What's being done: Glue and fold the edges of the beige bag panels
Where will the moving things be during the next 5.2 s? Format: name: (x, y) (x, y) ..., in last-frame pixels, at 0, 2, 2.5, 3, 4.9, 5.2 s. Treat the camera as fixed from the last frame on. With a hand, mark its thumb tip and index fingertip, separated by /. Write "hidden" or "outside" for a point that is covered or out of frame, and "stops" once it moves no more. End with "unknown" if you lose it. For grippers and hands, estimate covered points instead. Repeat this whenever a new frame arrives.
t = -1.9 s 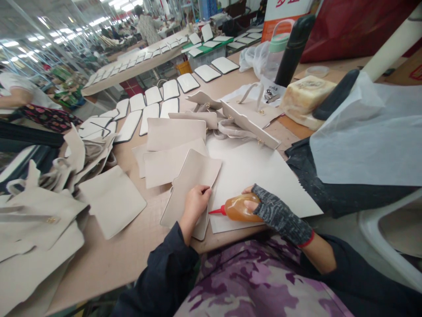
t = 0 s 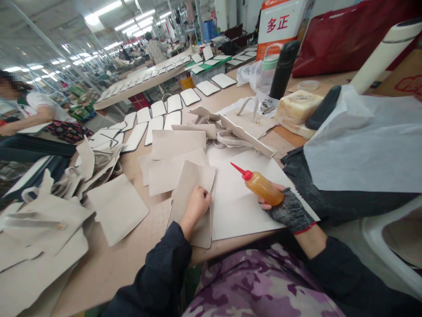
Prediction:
glue squeeze bottle with red nozzle: (263, 188) hidden hidden hidden (267, 190) (275, 190)
beige bag panel: (193, 201) (182, 158) stops
beige bag panel: (118, 209) (118, 209) (120, 216) (194, 215) (188, 208) (198, 202)
left hand: (206, 195)/(209, 198) (163, 175)/(157, 168) (106, 228)/(103, 227) (166, 219)/(162, 204) (193, 198)/(198, 187) (220, 195)/(223, 189)

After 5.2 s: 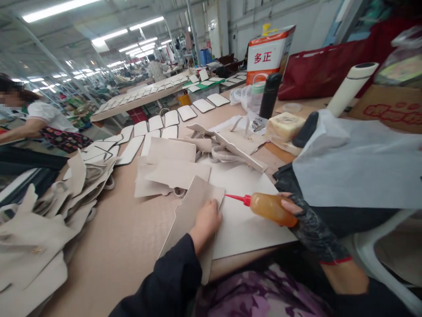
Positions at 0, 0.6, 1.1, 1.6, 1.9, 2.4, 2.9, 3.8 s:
glue squeeze bottle with red nozzle: (270, 208) (253, 204) (252, 199) (254, 198) (254, 205) (254, 222) (254, 240) (270, 245)
right hand: (282, 201)/(278, 196) (261, 197)/(262, 194) (259, 192)/(260, 189) (260, 191)/(261, 190) (260, 196)/(260, 195) (260, 210)/(260, 208) (260, 226)/(258, 224) (270, 230)/(265, 233)

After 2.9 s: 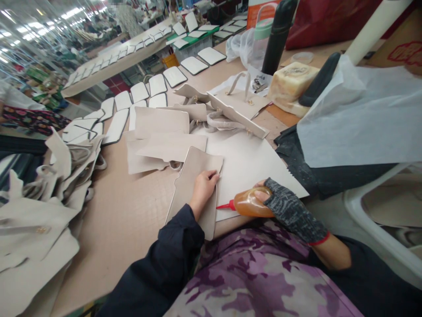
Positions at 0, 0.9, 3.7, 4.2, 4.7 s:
glue squeeze bottle with red nozzle: (252, 203) (267, 206) hidden hidden (263, 179)
beige bag panel: (196, 190) (197, 191) (157, 134) stops
beige bag panel: (32, 227) (32, 227) (1, 250) outside (150, 249)
left hand: (218, 175)/(217, 172) (215, 176)/(217, 173) (22, 250)/(31, 244) (15, 261)/(27, 257) (70, 177)/(112, 190)
right hand: (258, 190)/(256, 188) (269, 193)/(262, 196) unknown

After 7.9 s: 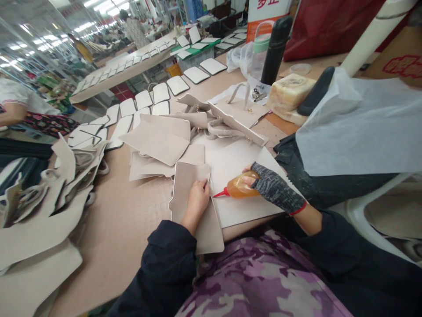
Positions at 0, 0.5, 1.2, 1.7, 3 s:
glue squeeze bottle with red nozzle: (241, 186) (251, 205) (263, 217) (262, 171) (262, 177)
beige bag panel: (195, 208) (195, 206) (195, 206) (195, 206) (204, 216)
left hand: (207, 186)/(209, 182) (207, 185)/(210, 182) (207, 186)/(209, 182) (210, 200)/(217, 190) (187, 218)/(188, 212)
right hand: (246, 177)/(245, 173) (254, 195)/(252, 190) (265, 203)/(261, 201) (267, 171)/(252, 172) (227, 206)/(226, 196)

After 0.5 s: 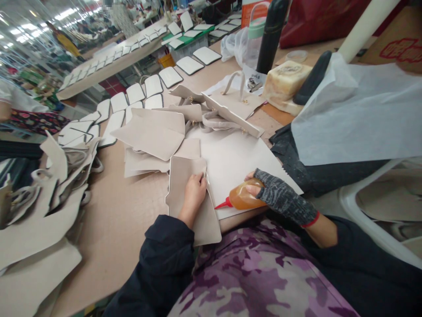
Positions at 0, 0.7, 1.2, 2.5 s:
glue squeeze bottle with red nozzle: (246, 196) (258, 207) (257, 162) (257, 169)
beige bag panel: (192, 200) (192, 200) (192, 200) (201, 210)
left hand: (203, 179)/(206, 176) (203, 180)/(205, 176) (206, 193)/(214, 184) (182, 212)/(184, 207)
right hand: (249, 186)/(248, 182) (260, 194)/(256, 193) (262, 163)/(247, 164) (223, 199)/(221, 188)

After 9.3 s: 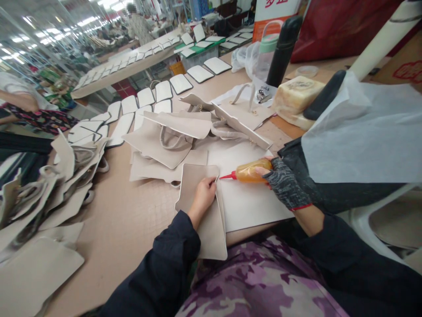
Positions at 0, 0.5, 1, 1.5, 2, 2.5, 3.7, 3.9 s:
glue squeeze bottle with red nozzle: (253, 172) (251, 170) (251, 174) (255, 189) (261, 206) (266, 220) (286, 172) (334, 158)
left hand: (214, 184)/(218, 178) (214, 184)/(218, 179) (215, 184)/(219, 179) (214, 186)/(218, 180) (215, 186)/(218, 180) (214, 186)/(218, 180) (221, 203)/(220, 187) (204, 198)/(196, 181)
right hand: (255, 167)/(260, 159) (253, 163)/(259, 158) (254, 168)/(258, 162) (260, 182)/(261, 175) (267, 197)/(267, 188) (272, 211)/(271, 202) (298, 169)/(286, 167) (333, 169)/(314, 165)

